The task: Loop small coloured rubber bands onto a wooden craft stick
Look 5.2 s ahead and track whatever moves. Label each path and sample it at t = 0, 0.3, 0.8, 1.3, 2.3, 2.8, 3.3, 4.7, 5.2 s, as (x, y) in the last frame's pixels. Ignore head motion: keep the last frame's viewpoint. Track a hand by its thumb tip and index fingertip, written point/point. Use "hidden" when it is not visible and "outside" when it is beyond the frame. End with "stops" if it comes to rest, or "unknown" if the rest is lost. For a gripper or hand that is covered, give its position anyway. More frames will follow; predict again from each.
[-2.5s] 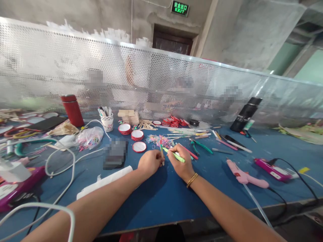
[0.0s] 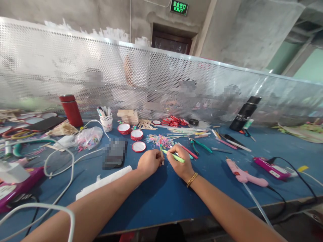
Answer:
light green marker pen: (174, 156) (175, 156) (174, 155) (178, 149) (177, 153) stops
right hand: (169, 153)/(171, 156) (170, 152)/(171, 156) (170, 152)/(171, 156) (172, 147)/(172, 146) (170, 150)/(172, 152) (169, 150)/(171, 154) stops

